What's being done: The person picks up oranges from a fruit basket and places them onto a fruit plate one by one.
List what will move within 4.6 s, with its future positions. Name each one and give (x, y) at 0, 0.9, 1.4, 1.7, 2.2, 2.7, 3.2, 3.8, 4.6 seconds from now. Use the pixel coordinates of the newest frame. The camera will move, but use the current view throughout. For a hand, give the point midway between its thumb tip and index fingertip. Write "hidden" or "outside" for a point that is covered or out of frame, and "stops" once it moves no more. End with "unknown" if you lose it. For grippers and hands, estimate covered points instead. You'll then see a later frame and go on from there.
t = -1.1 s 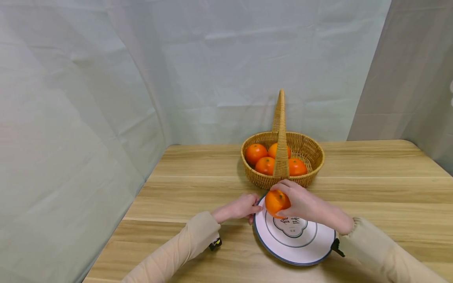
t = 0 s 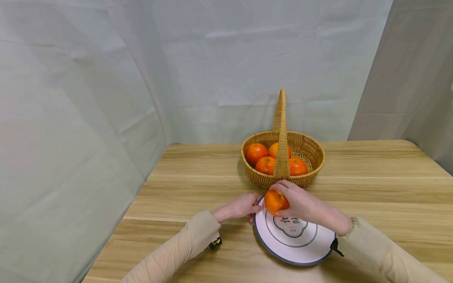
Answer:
right hand: (266, 203) (267, 203) (267, 203) (267, 203) (267, 204) (266, 200) (273, 189) (284, 183) unknown

